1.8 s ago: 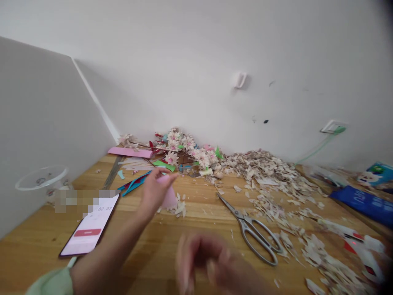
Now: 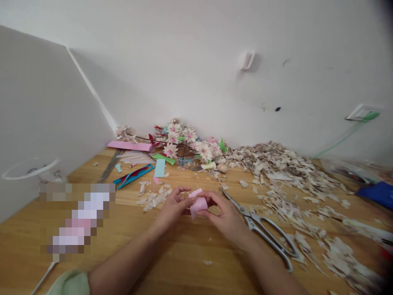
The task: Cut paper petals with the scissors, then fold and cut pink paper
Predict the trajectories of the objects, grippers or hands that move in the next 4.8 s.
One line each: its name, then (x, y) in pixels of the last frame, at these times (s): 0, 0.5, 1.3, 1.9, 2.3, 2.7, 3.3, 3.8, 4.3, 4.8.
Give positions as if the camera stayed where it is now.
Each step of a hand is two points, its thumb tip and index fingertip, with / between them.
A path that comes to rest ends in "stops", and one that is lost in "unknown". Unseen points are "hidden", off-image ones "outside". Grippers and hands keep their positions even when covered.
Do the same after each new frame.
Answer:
small pink paper piece: (198, 203) (203, 211) (200, 217) (196, 213) (197, 212) (196, 213) (195, 221) (195, 216) (197, 208) (198, 200)
left hand: (198, 197)/(190, 190) (203, 202)/(200, 204) (203, 203)/(193, 201) (203, 205)/(190, 197) (203, 205)/(194, 198) (203, 209)/(190, 196) (204, 209)/(191, 196) (201, 204)/(187, 193) (200, 199)/(184, 190) (198, 197)/(187, 188)
right hand: (200, 210)/(197, 197) (200, 206)/(214, 212) (199, 205)/(207, 218) (199, 211)/(205, 219) (198, 210)/(204, 221) (198, 215)/(204, 221) (196, 220)/(204, 225) (196, 217)/(203, 222) (198, 211)/(204, 217) (199, 205)/(205, 211)

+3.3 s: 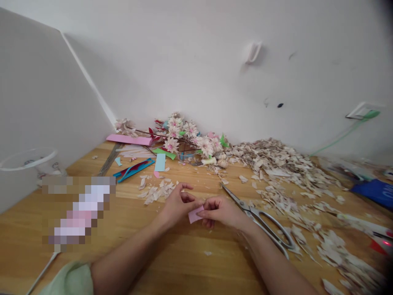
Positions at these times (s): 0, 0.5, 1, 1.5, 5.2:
small pink paper piece: (196, 214) (196, 209) (199, 202) (199, 193) (183, 178)
large silver scissors: (254, 215) (254, 215) (254, 215) (254, 215) (229, 209)
left hand: (205, 203)/(192, 190) (203, 197)/(189, 187) (201, 193)/(185, 184) (200, 190)/(188, 182) (186, 177)/(177, 171)
right hand: (197, 213)/(205, 218) (197, 210)/(204, 215) (199, 204)/(205, 210) (201, 198)/(206, 204) (248, 212)/(244, 245)

